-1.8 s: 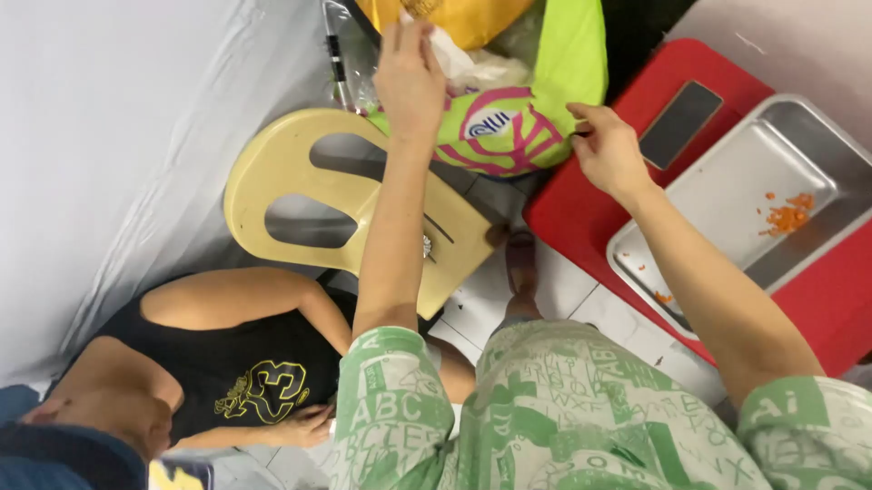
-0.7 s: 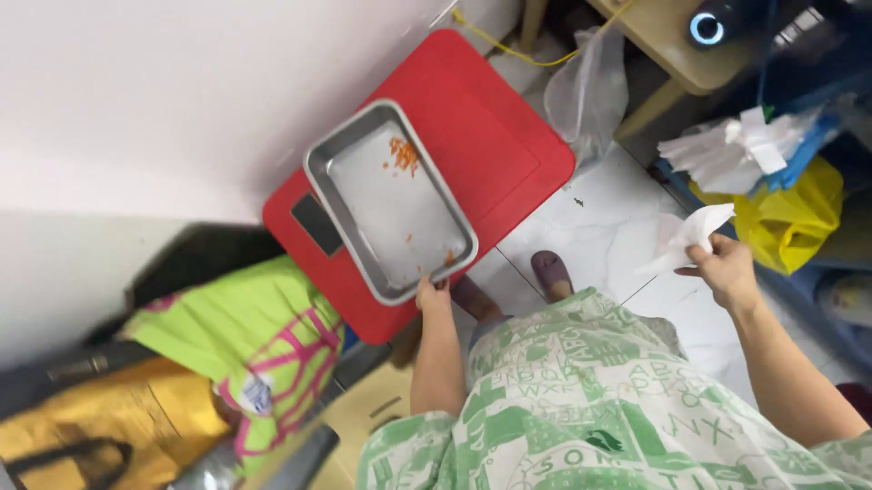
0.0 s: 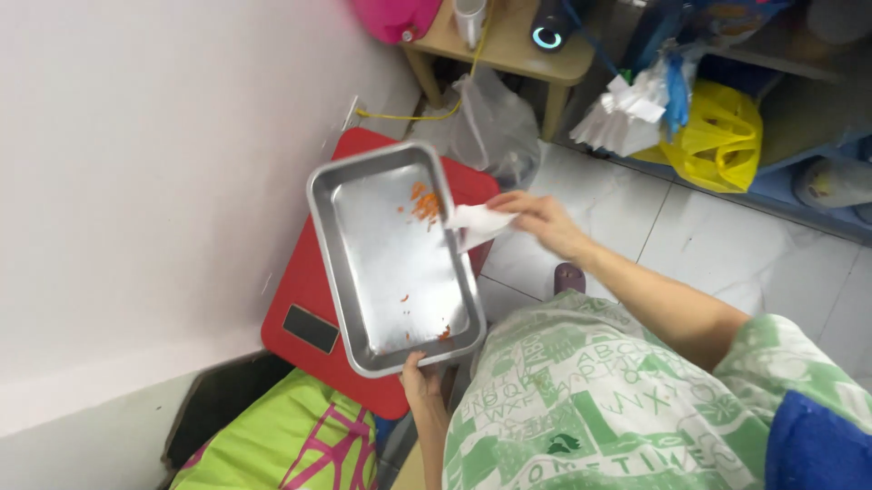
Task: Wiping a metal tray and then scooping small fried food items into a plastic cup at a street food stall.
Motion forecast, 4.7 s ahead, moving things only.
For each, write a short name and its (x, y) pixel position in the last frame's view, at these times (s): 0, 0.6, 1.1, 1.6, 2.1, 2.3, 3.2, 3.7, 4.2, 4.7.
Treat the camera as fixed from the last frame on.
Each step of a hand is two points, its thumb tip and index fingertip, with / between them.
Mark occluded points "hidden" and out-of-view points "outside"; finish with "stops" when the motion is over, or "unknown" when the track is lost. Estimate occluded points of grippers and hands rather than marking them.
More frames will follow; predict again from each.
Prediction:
rectangular metal tray: (395, 259) (676, 124) (782, 204) (856, 275) outside outside outside outside outside outside
white paper tissue: (477, 225) (548, 207) (650, 194) outside (810, 318) outside outside outside outside outside
orange food crumbs: (425, 206) (727, 110) (828, 225) outside outside outside outside outside outside outside
left hand: (424, 342)/(415, 350) (580, 246)/(561, 215) (605, 246)/(613, 208) (687, 258)/(691, 237) (848, 287)/(870, 257) outside outside outside outside outside
right hand: (510, 222)/(488, 212) (585, 228)/(564, 214) (664, 214)/(654, 203) outside (829, 337)/(820, 325) outside outside outside outside outside

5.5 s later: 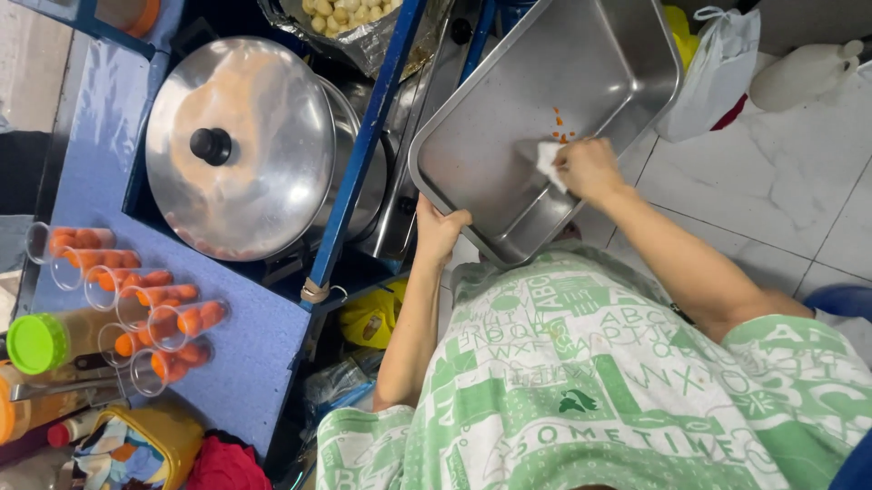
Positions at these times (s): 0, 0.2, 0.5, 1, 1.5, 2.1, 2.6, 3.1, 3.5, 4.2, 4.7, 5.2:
rectangular metal tray: (548, 120) (543, 117) (557, 113) (548, 110) (547, 110) (556, 113) (544, 117) (511, 138) (515, 139) (502, 133) (555, 76) (582, 50)
white paper tissue: (550, 162) (586, 118) (482, 179) (588, 93) (599, 87) (550, 180) (505, 199) (566, 114) (457, 175) (488, 244) (595, 83) hidden
orange food crumbs: (560, 133) (620, 95) (627, 101) (630, 81) (628, 81) (626, 91) (616, 92) (594, 94) (586, 120) (567, 119) (628, 26) (659, 1)
left hand: (467, 220)/(447, 174) (471, 219)/(450, 176) (480, 217)/(461, 178) (477, 219)/(455, 173) (476, 223)/(454, 177) (480, 226)/(462, 180) (474, 224)/(455, 190) (456, 233)/(436, 201) (444, 235)/(427, 197) (449, 221)/(425, 192) (522, 150)/(484, 141) (561, 96)/(526, 107)
right hand: (560, 170)/(557, 165) (594, 129)/(591, 120) (497, 197)/(479, 180) (589, 110)/(585, 95) (602, 100)/(596, 90) (558, 177)/(549, 177) (520, 199)/(506, 196) (573, 124)/(569, 115) (463, 172)/(448, 160) (487, 245)/(478, 240) (606, 86)/(599, 75) (623, 83)/(647, 105)

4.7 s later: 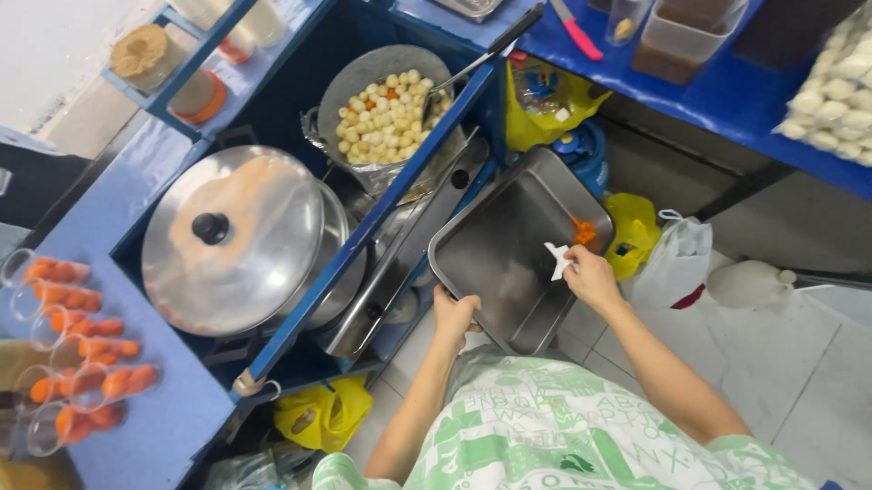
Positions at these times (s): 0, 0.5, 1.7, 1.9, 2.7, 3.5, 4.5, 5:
rectangular metal tray: (520, 252) (549, 235) (590, 219) (599, 205) (593, 212) (594, 210) (615, 193) (627, 195)
white paper tissue: (559, 260) hidden hidden hidden (765, 207) (590, 215) (593, 138) (591, 142)
orange food crumbs: (583, 233) (613, 218) (568, 156) (572, 145) (557, 150) (553, 135) (579, 142) hidden
left hand: (480, 305)/(453, 285) (522, 269)/(495, 266) (511, 195)/(500, 195) (523, 185)/(516, 183) (535, 206)/(512, 210) (553, 215)/(535, 213) (575, 211)/(550, 201) (596, 214)/(553, 204)
right hand: (567, 266)/(564, 255) (578, 271)/(600, 290) (651, 223)/(659, 237) (673, 196)/(665, 210) (760, 204)/(759, 188) (591, 204)/(589, 204) (591, 151)/(604, 138) (584, 146)/(606, 136)

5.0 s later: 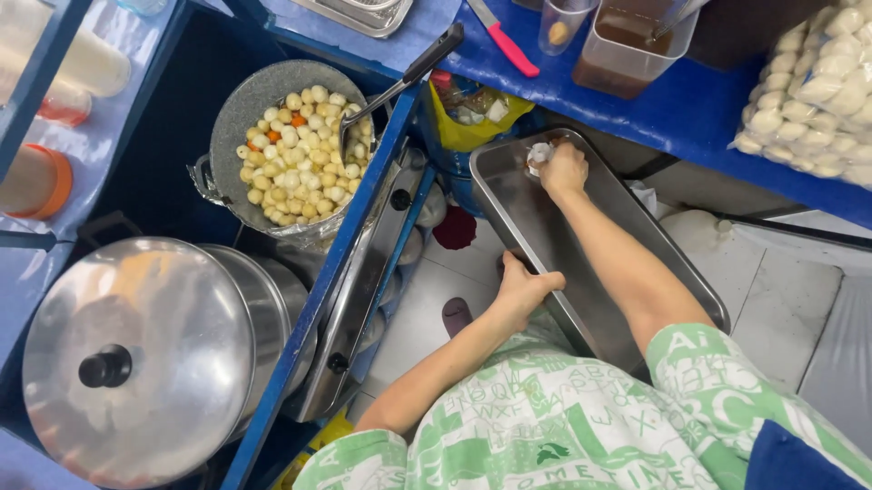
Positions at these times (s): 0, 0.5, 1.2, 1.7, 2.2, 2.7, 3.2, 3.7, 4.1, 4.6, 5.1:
rectangular metal tray: (597, 252) (603, 253) (613, 246) (620, 214) (604, 207) (586, 209) (574, 206) (555, 190) (550, 191) (544, 191) (555, 188)
white paper tissue: (540, 157) (541, 160) (537, 160) (530, 148) (534, 136) (536, 128) (534, 135) (504, 108) (497, 111) (523, 110) (516, 150)
left hand: (569, 286)/(516, 257) (571, 285)/(528, 262) (584, 272)/(529, 255) (589, 236)/(546, 230) (568, 231)/(533, 223) (551, 235)/(518, 222) (543, 241)/(508, 230) (523, 224)/(499, 217) (512, 226)/(495, 220) (509, 224)/(492, 217) (535, 225)/(496, 221)
right hand: (533, 162)/(555, 148) (539, 165)/(547, 153) (534, 165)/(545, 154) (530, 150)/(538, 140) (537, 140)/(542, 136) (532, 130)/(543, 130) (526, 135)/(539, 136) (502, 92)/(526, 89) (501, 99)/(514, 99) (531, 109)/(533, 110) (522, 145)/(522, 138)

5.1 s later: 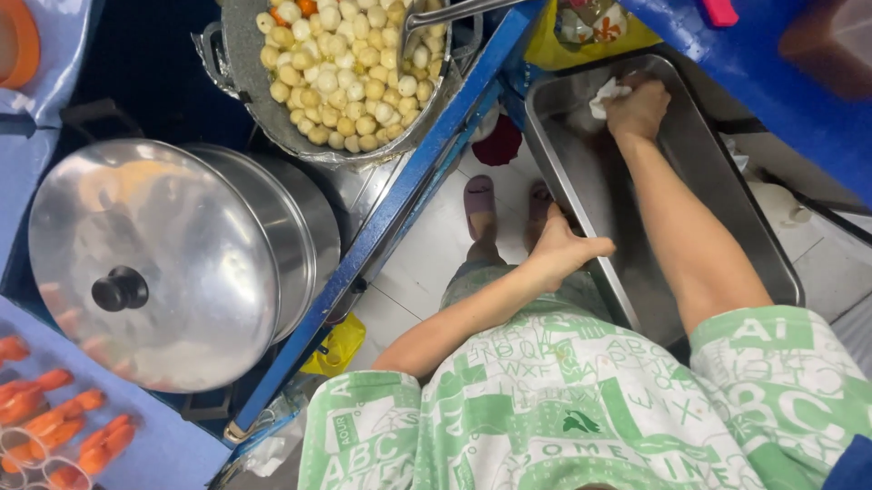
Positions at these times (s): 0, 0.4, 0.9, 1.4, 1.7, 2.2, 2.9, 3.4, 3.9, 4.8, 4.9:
rectangular metal tray: (661, 204) (644, 188) (643, 192) (642, 174) (632, 185) (661, 196) (671, 194) (653, 197) (647, 189) (664, 193) (669, 196)
white paper tissue: (608, 95) (616, 25) (637, 63) (622, 53) (613, 20) (618, 83) (550, 83) (637, 142) (604, 225) (593, 118) (591, 105)
left hand: (621, 253)/(566, 212) (603, 234)/(558, 201) (599, 229)/(567, 201) (610, 232)/(555, 194) (595, 220)/(558, 199) (610, 239)/(580, 210) (614, 239)/(583, 210) (609, 239)/(573, 208) (604, 225)/(573, 197) (613, 232)/(592, 188) (615, 237)/(594, 192)
right hand: (618, 91)/(621, 81) (621, 3)/(633, 7) (658, 57)/(660, 52) (609, 66)/(629, 51) (628, 16)/outside (610, 84)/(631, 70) (572, 78)/(545, 62) (635, 160)/(638, 141) (614, 249)/(578, 238) (590, 198)/(577, 175) (607, 136)/(588, 94)

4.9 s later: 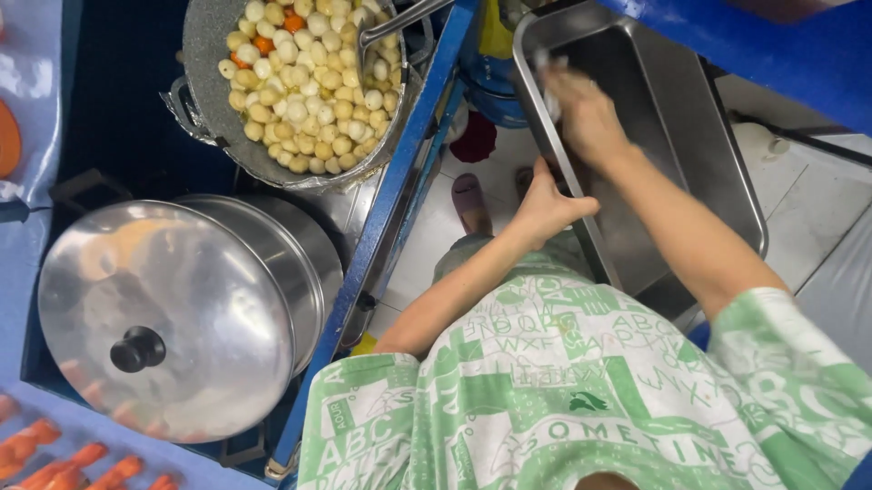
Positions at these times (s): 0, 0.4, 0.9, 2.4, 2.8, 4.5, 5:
rectangular metal tray: (638, 152) (618, 159) (623, 149) (631, 180) (634, 187) (691, 325) outside
white paper tissue: (548, 82) (662, 198) (625, 281) (656, 279) (643, 163) hidden hidden
left hand: (595, 202)/(567, 164) (579, 204)/(553, 164) (593, 195)/(555, 153) (587, 230)/(562, 189) (595, 240)/(566, 198) (597, 320)/(577, 268) outside/(481, 438)
right hand: (569, 108)/(542, 71) (663, 222)/(656, 213) (642, 296)/(629, 297) (679, 293)/(665, 285) (651, 185)/(642, 167) unknown

